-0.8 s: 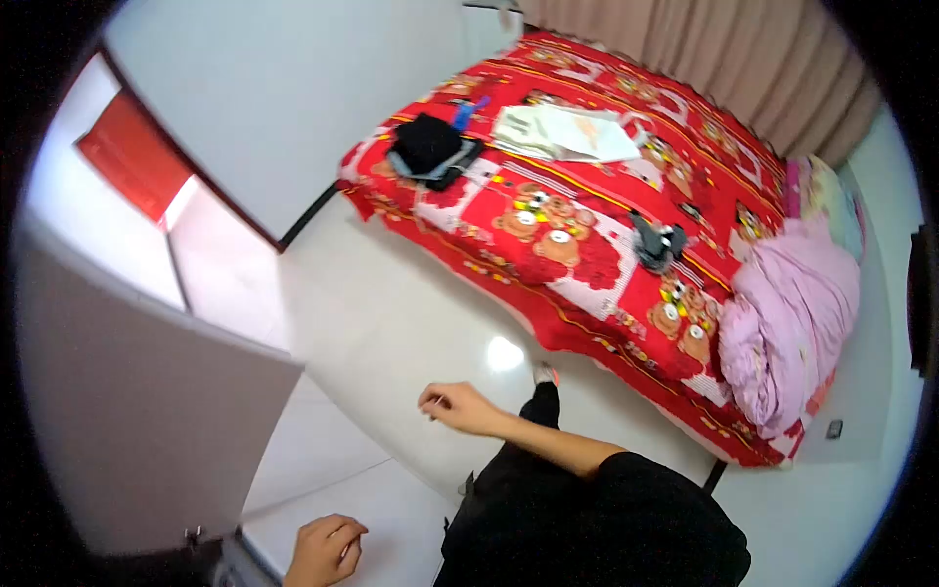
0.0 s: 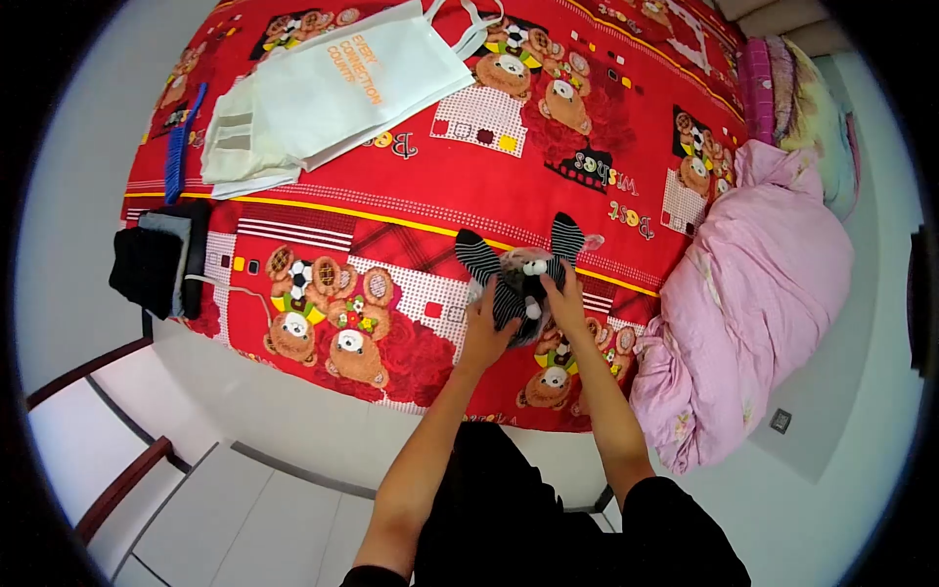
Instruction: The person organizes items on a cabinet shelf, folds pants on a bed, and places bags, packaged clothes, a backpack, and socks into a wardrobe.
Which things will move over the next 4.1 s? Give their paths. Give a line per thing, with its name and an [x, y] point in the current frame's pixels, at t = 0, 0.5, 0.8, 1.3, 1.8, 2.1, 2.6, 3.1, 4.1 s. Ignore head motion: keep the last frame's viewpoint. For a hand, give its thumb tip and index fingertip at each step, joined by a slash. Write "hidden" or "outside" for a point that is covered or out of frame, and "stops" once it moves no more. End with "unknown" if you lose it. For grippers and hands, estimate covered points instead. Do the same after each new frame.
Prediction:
black striped sock with googly eyes: [493, 276] [457, 312] [252, 582] outside outside outside outside outside outside
black striped sock with googly eyes: [558, 257] [568, 272] [300, 566] outside outside outside outside outside outside
left hand: [512, 322]/[496, 288] [461, 328]/[456, 322] [296, 491]/[314, 467] outside outside outside outside outside outside
right hand: [544, 278]/[561, 265] [578, 291]/[578, 277] [431, 444]/[421, 423] outside outside outside outside outside outside

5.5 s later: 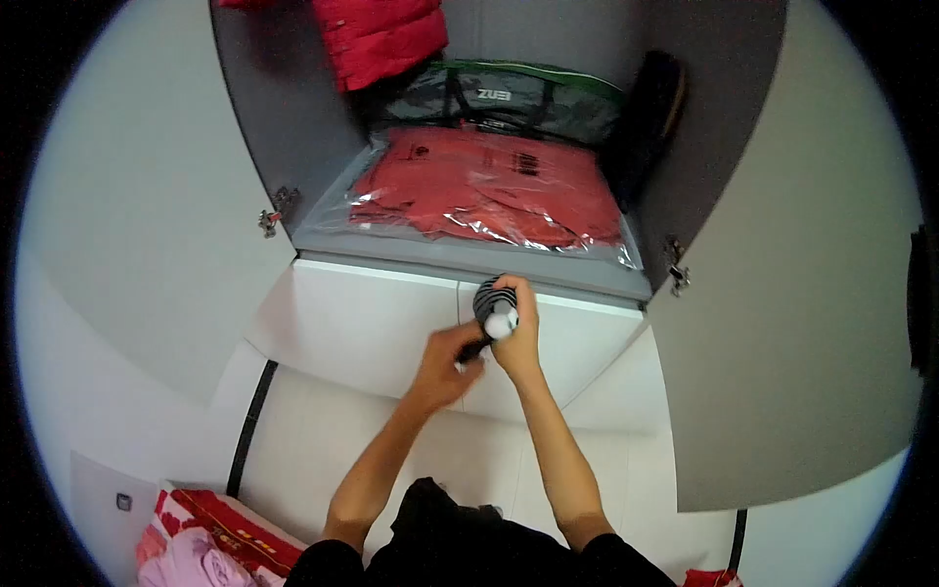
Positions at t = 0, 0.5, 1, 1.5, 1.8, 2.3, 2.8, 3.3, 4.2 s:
black striped sock with googly eyes: [491, 311] [335, 210] [351, 162] [322, 137] hidden hidden hidden hidden hidden
black striped sock with googly eyes: [497, 308] [339, 211] [351, 162] [322, 137] hidden hidden hidden hidden hidden
clear plastic bag with dark green contents: hidden hidden hidden hidden hidden outside outside outside [330, 168]
left hand: [484, 361]/[481, 349] [318, 250]/[312, 223] [336, 279]/[340, 275] [372, 302]/[377, 296] [454, 401]/[459, 402] outside outside outside [321, 302]/[327, 290]
right hand: [489, 312]/[499, 283] [339, 222]/[335, 166] [356, 164]/[355, 142] [333, 181]/[325, 140] [431, 429]/[432, 413] outside outside outside [327, 169]/[356, 157]

